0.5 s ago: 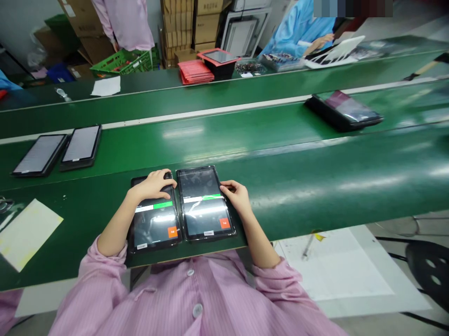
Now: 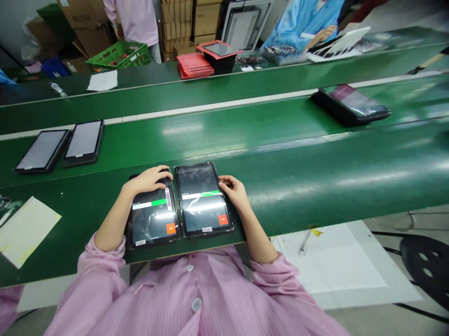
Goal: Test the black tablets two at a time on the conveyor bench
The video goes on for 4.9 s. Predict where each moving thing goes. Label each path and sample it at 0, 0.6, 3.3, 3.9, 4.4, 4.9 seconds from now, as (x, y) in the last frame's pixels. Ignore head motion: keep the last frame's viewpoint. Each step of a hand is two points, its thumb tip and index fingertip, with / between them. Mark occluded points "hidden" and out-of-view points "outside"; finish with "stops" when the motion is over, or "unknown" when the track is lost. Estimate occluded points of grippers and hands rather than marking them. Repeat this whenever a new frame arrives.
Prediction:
left hand: (166, 185)/(172, 181) (167, 185)/(172, 180) (178, 176)/(174, 177) (177, 175)/(177, 177) (171, 180)/(175, 179) (139, 182)/(142, 168)

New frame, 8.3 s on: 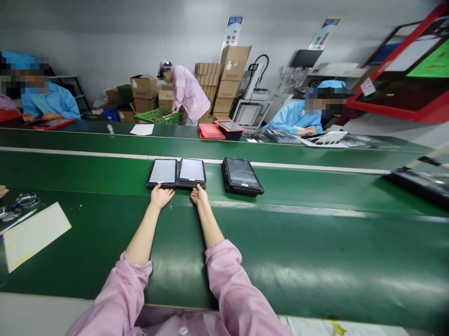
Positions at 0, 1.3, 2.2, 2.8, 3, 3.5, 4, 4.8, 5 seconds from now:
black tablet: (163, 172) (157, 232) stops
black tablet: (192, 172) (205, 233) stops
left hand: (161, 183)/(168, 182) (117, 253)/(123, 246) (126, 248)/(136, 224) (121, 246)/(128, 223) (120, 244)/(136, 228) (124, 239)/(137, 224) (140, 233)/(143, 215) (179, 220)/(176, 212) (177, 218)/(174, 218)
right hand: (196, 178)/(198, 186) (221, 262)/(216, 267) (207, 252)/(201, 240) (218, 246)/(225, 228) (218, 243)/(221, 227) (201, 239)/(201, 227) (219, 198)/(213, 194) (215, 203)/(206, 203) (220, 201)/(210, 208)

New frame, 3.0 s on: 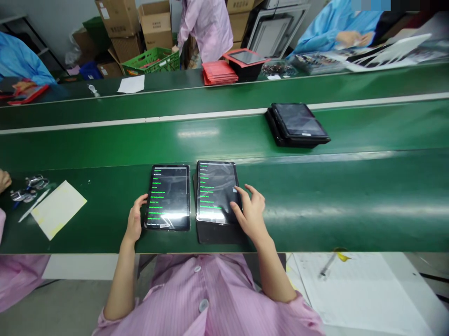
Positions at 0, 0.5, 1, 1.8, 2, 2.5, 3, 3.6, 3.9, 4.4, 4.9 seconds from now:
left hand: (135, 214)/(148, 197) (138, 209)/(148, 193) (152, 202)/(151, 184) (189, 185)/(185, 178) (187, 184)/(183, 183) (177, 164)/(176, 164) (188, 160)/(185, 168) (184, 159)/(185, 167) (190, 167)/(194, 167) (174, 167)/(179, 159) (170, 163)/(173, 157)
right hand: (232, 202)/(235, 186) (214, 199)/(213, 189) (232, 156)/(224, 153) (228, 162)/(217, 163) (233, 160)/(221, 169) (231, 161)/(221, 166) (234, 160)/(222, 164) (233, 159)/(225, 167) (240, 157)/(222, 161) (233, 162)/(222, 165) (231, 164)/(223, 163)

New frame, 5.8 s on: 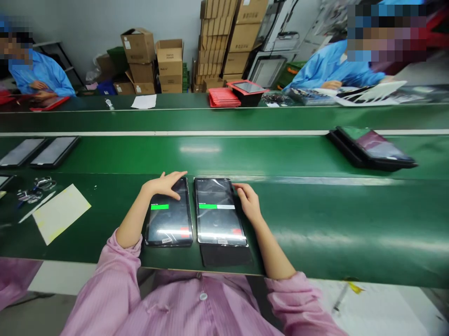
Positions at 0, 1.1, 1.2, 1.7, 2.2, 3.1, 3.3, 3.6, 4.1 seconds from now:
left hand: (180, 198)/(188, 172) (188, 196)/(192, 192) (187, 194)/(191, 189) (185, 197)/(190, 190) (185, 196)/(188, 190) (172, 183)/(176, 173) (187, 185)/(190, 185) (189, 182)/(188, 185) (193, 192)/(190, 185)

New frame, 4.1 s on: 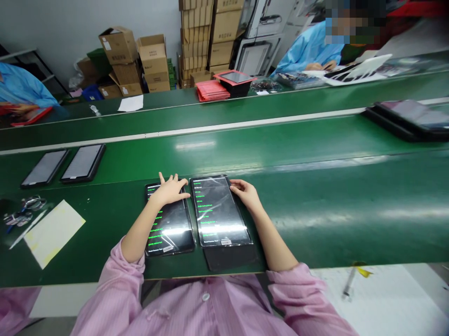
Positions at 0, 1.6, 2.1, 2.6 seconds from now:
black tablet: (168, 219) (168, 219) (171, 250) (192, 236)
black tablet: (219, 212) (224, 227) (162, 215) (182, 203)
left hand: (190, 194)/(187, 187) (210, 278)/(205, 258) (119, 222)/(134, 208) (155, 204)/(165, 193)
right hand: (229, 187)/(229, 181) (240, 217)/(237, 218) (178, 199)/(178, 189) (204, 245)/(199, 247)

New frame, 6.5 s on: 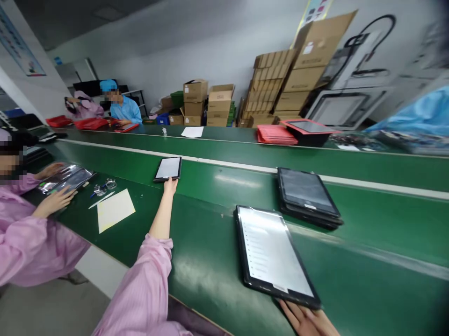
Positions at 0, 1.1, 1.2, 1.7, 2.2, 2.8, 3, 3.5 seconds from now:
black tablet: (168, 168) (205, 230) (209, 233) stops
black tablet: (274, 254) (268, 269) (265, 264) stops
left hand: (169, 174)/(172, 174) (205, 272)/(205, 281) (203, 279)/(198, 304) (192, 249)/(191, 234) (183, 243)/(183, 226) (185, 240)/(182, 223) (188, 240)/(189, 226) (194, 218)/(189, 204)
right hand: (304, 303)/(296, 285) outside/(319, 328) (315, 332)/(325, 309) (280, 284)/(272, 275) (258, 283)/(252, 267) (290, 301)/(286, 284) (270, 283)/(267, 267) (275, 241)/(274, 231)

